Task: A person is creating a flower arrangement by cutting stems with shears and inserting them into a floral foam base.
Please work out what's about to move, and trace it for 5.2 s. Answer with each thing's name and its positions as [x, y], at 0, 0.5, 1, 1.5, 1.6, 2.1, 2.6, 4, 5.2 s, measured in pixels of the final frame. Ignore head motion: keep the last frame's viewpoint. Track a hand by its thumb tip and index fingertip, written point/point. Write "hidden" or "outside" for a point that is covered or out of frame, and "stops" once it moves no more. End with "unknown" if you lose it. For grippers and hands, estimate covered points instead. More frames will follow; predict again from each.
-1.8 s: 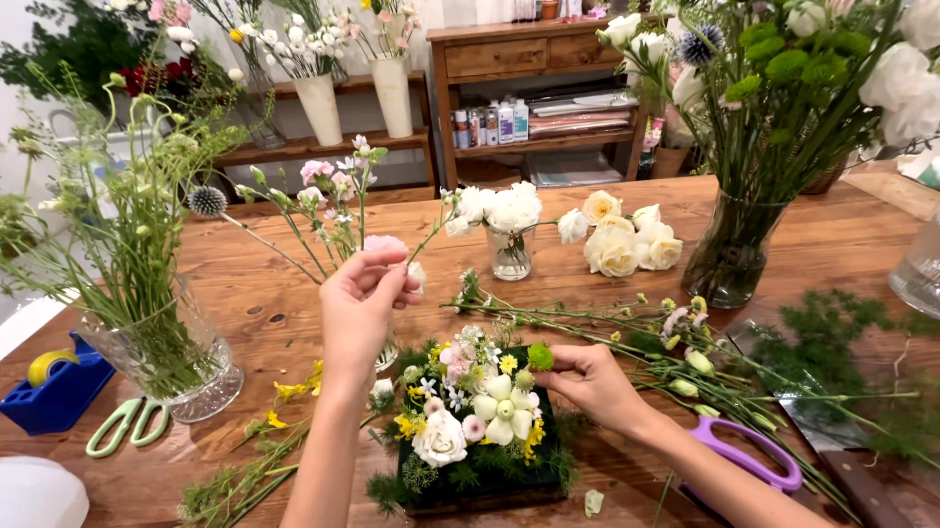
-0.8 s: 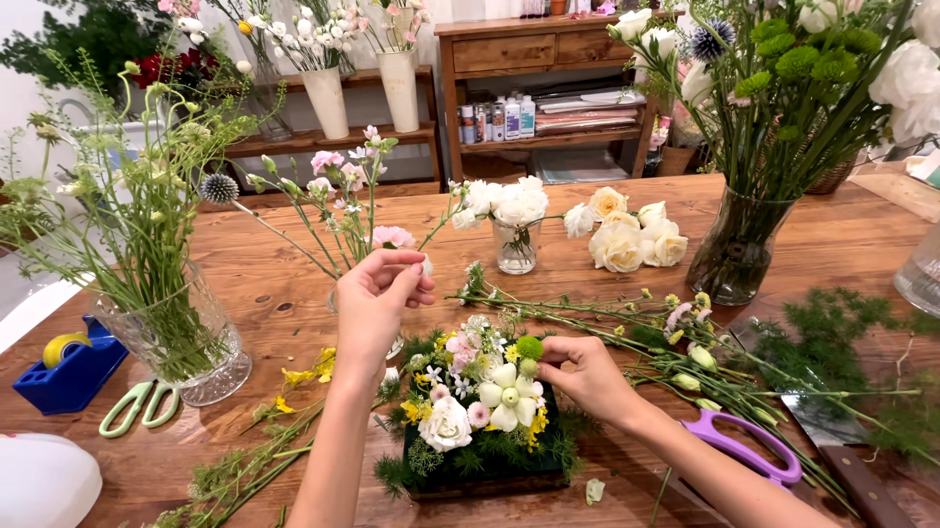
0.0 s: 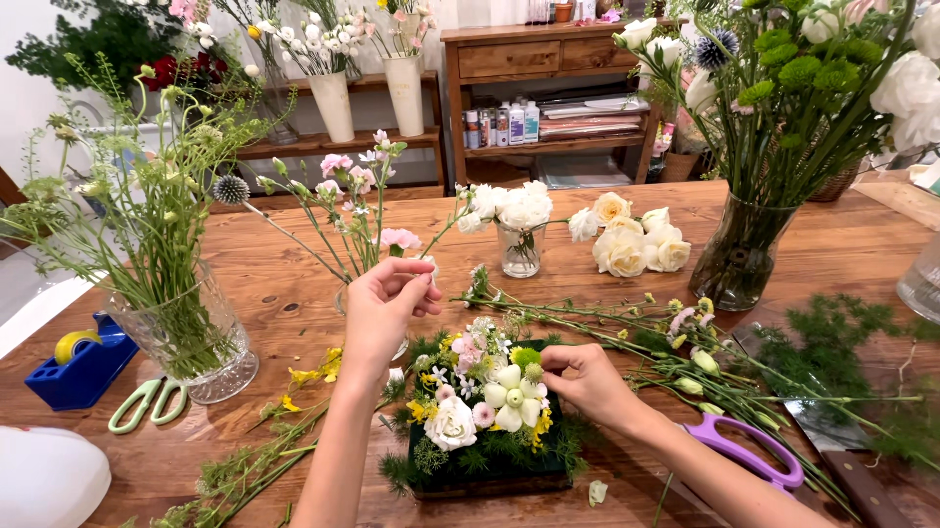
right hand: [542, 378]/[529, 377] [546, 381]/[539, 381] [549, 383]/[541, 383] [537, 354]/[524, 359] [526, 363]/[520, 366] [530, 370]/[524, 374] [530, 372]/[522, 373] [563, 328]/[547, 319] [592, 338]/[574, 332]

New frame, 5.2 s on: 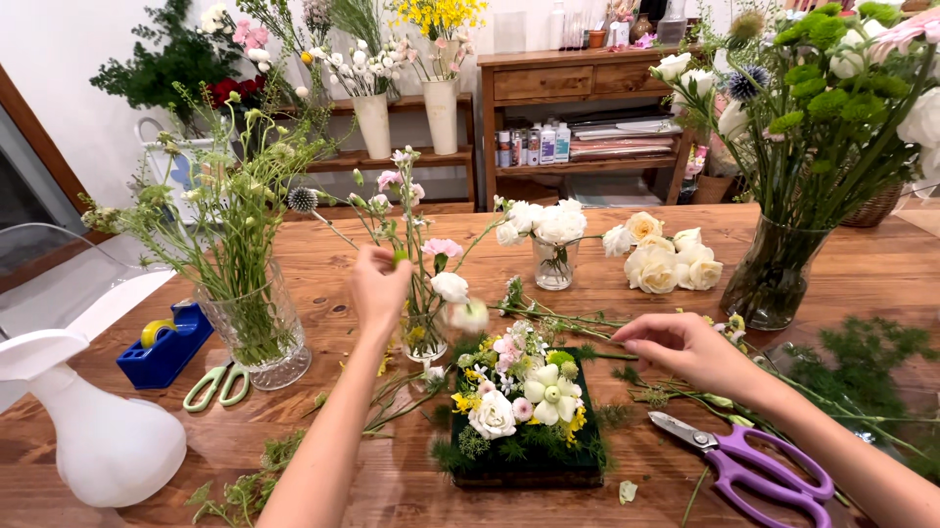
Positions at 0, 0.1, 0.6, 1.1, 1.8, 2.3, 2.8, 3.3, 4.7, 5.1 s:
green button chrysanthemum: [401, 255] [379, 245] [438, 349] [455, 353] [455, 369] [415, 325] [471, 319] [475, 328] [488, 339] [496, 343]
left hand: [414, 272]/[405, 267] [393, 260]/[381, 250] [439, 367]/[434, 342] [469, 380]/[455, 344] [464, 388]/[468, 374] [447, 352]/[449, 348] [483, 345]/[482, 339] [472, 353]/[477, 347] [460, 360]/[465, 366] [460, 361]/[479, 366]
right hand: [630, 350]/[613, 344] [627, 346]/[612, 342] [602, 355]/[585, 349] [616, 358]/[600, 352] [622, 361]/[604, 354] [626, 359]/[608, 352] [640, 359]/[623, 352] stops

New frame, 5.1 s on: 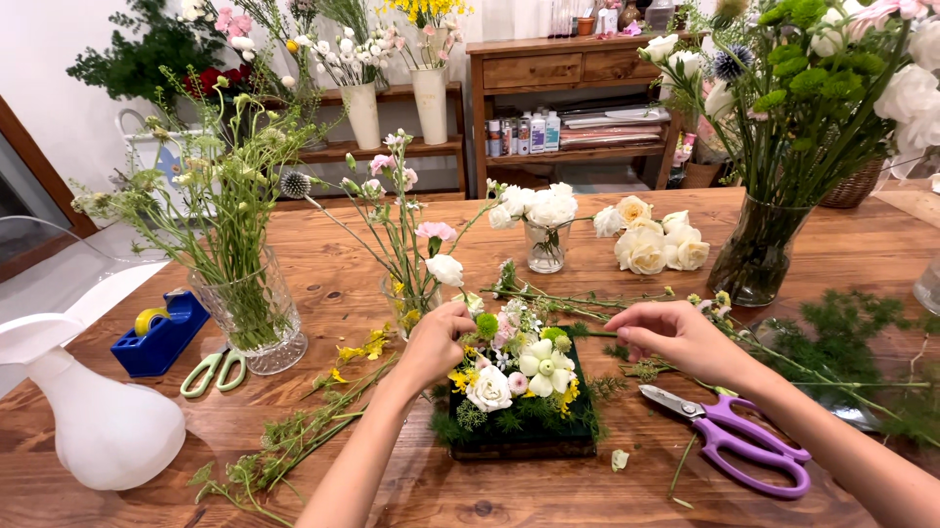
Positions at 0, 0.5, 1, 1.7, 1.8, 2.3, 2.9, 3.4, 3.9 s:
purple-handled shears: [723, 430] [723, 430] [723, 430] [723, 430] [723, 430] [721, 435] [721, 427] [673, 316] [612, 305]
left hand: [451, 343]/[470, 347] [461, 338]/[478, 338] [457, 345]/[457, 351] [463, 349]/[469, 355] [463, 349]/[473, 346] [468, 329]/[471, 326] [406, 268]/[410, 274] [369, 272]/[373, 276] [405, 248]/[401, 228]
right hand: [623, 334]/[606, 329] [624, 335]/[607, 330] [629, 335]/[612, 329] [632, 337]/[617, 335] [637, 341]/[620, 339] [733, 462]/[716, 433] [734, 451]/[698, 404] [667, 330]/[658, 303] [605, 314]/[597, 295]

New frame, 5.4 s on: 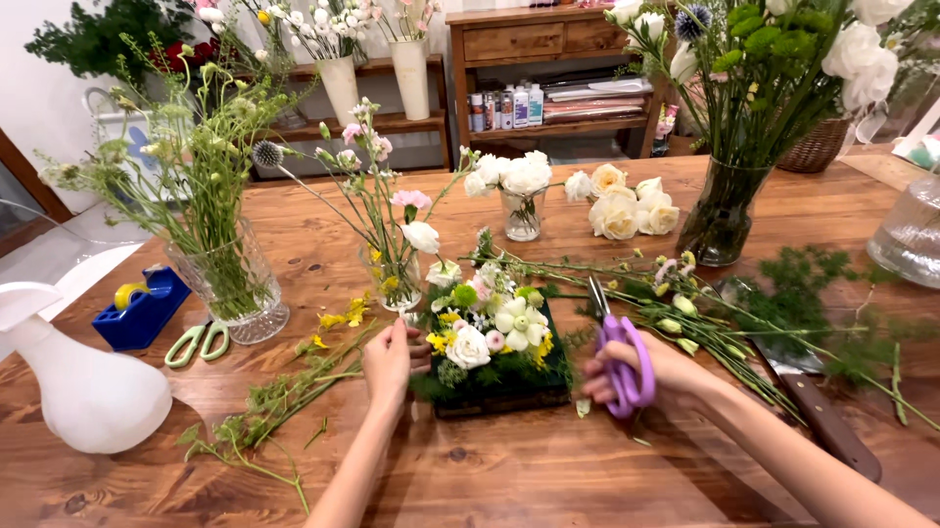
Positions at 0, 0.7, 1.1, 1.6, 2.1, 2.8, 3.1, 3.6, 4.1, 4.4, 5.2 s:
green button chrysanthemum: [464, 296] [464, 296] [464, 296] [464, 296] [464, 296] [472, 297] [459, 295] [476, 277] [489, 326] stops
purple-handled shears: [620, 355] [616, 296] [588, 297] [668, 292] [772, 325] [729, 347] [678, 366] [661, 368] stops
left hand: [399, 320]/[417, 329] [428, 222]/[430, 237] [421, 238]/[423, 249] [365, 203]/[372, 209] [441, 201]/[422, 223] [482, 324]/[474, 296] [459, 309]/[466, 290] [488, 284]/[488, 265] [466, 338]/[499, 313] [488, 338]/[495, 332] [472, 332]/[480, 331]
right hand: [594, 354]/[592, 347] [603, 295]/[600, 290] [565, 310]/[566, 295] [637, 301]/[639, 283] [731, 332]/[733, 313] [700, 352]/[700, 332] [642, 373]/[649, 356] [639, 386]/[643, 359] [639, 386]/[644, 359] [641, 385]/[646, 359] [645, 380]/[636, 348]

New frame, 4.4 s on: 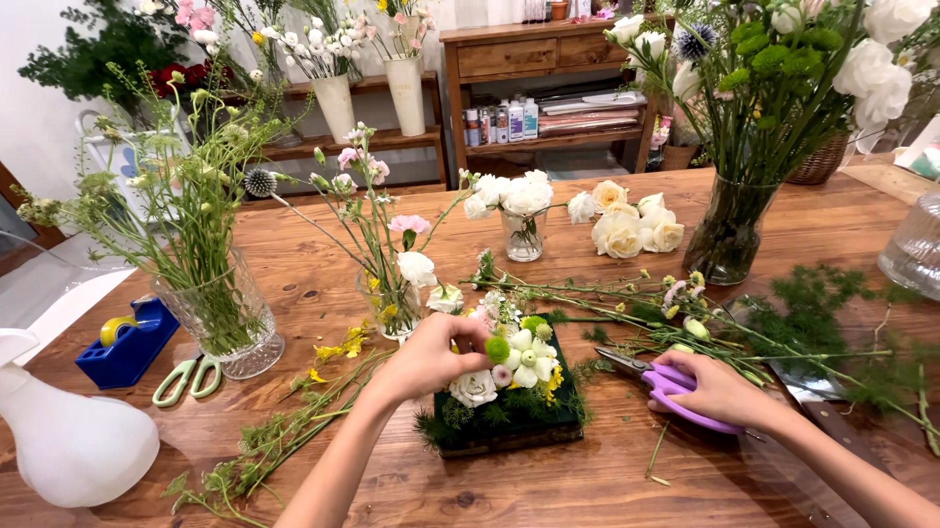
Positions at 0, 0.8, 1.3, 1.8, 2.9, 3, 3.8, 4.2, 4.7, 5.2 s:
green button chrysanthemum: [496, 349] [490, 343] [488, 339] [488, 340] [487, 349] [487, 348] [495, 353] [494, 355] [498, 359] [467, 301]
left hand: [490, 363]/[498, 356] [474, 356]/[482, 354] [476, 357]/[475, 357] [474, 359]/[471, 358] [472, 366]/[484, 356] [472, 367]/[483, 359] [488, 337]/[506, 342] [475, 340]/[494, 338] [486, 374]/[494, 362] [471, 321]/[476, 318]

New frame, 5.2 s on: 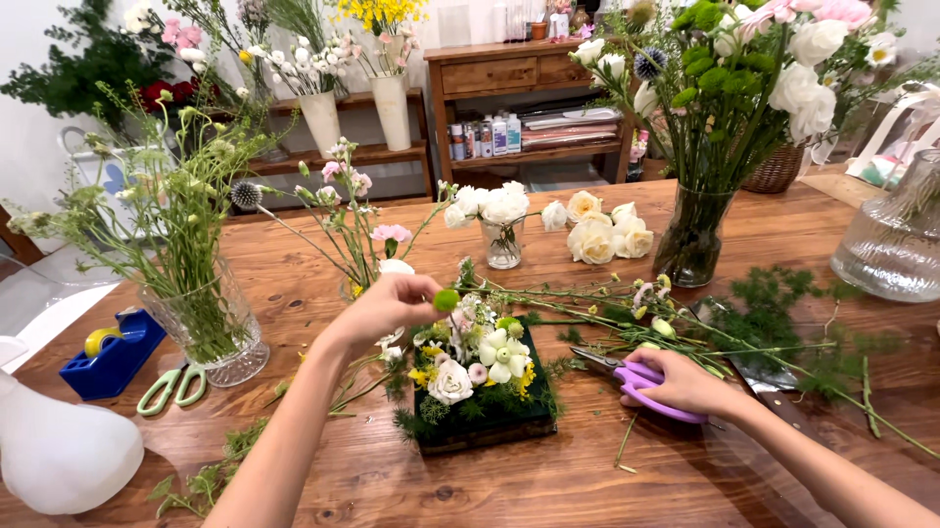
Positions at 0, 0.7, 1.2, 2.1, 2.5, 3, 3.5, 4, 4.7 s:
green button chrysanthemum: [445, 301] [567, 358] [628, 387] hidden hidden hidden hidden hidden hidden
purple-handled shears: [642, 383] [823, 336] [879, 335] [829, 217] [845, 225] [885, 225] [895, 243] [851, 251] [792, 225]
mixed bouquet of green, white and pink flowers: [723, 97] [723, 97] [723, 97] [723, 97] [723, 97] [716, 88] [709, 82] stops
left hand: [450, 321]/[455, 317] [626, 301]/[629, 308] [634, 301]/[638, 300] [683, 159]/[695, 145] [718, 154]/[707, 136] [826, 179]/[827, 181] [712, 138]/[724, 118] [691, 127]/[683, 102] [694, 173]/[712, 166]
right hand: [622, 401]/[618, 367] [788, 333]/[787, 326] [842, 331]/[845, 311] [784, 228]/[796, 197] [805, 232]/[813, 207] [854, 229]/[854, 215] [872, 245]/[866, 234] [821, 255]/[824, 238] [768, 231]/[774, 220]

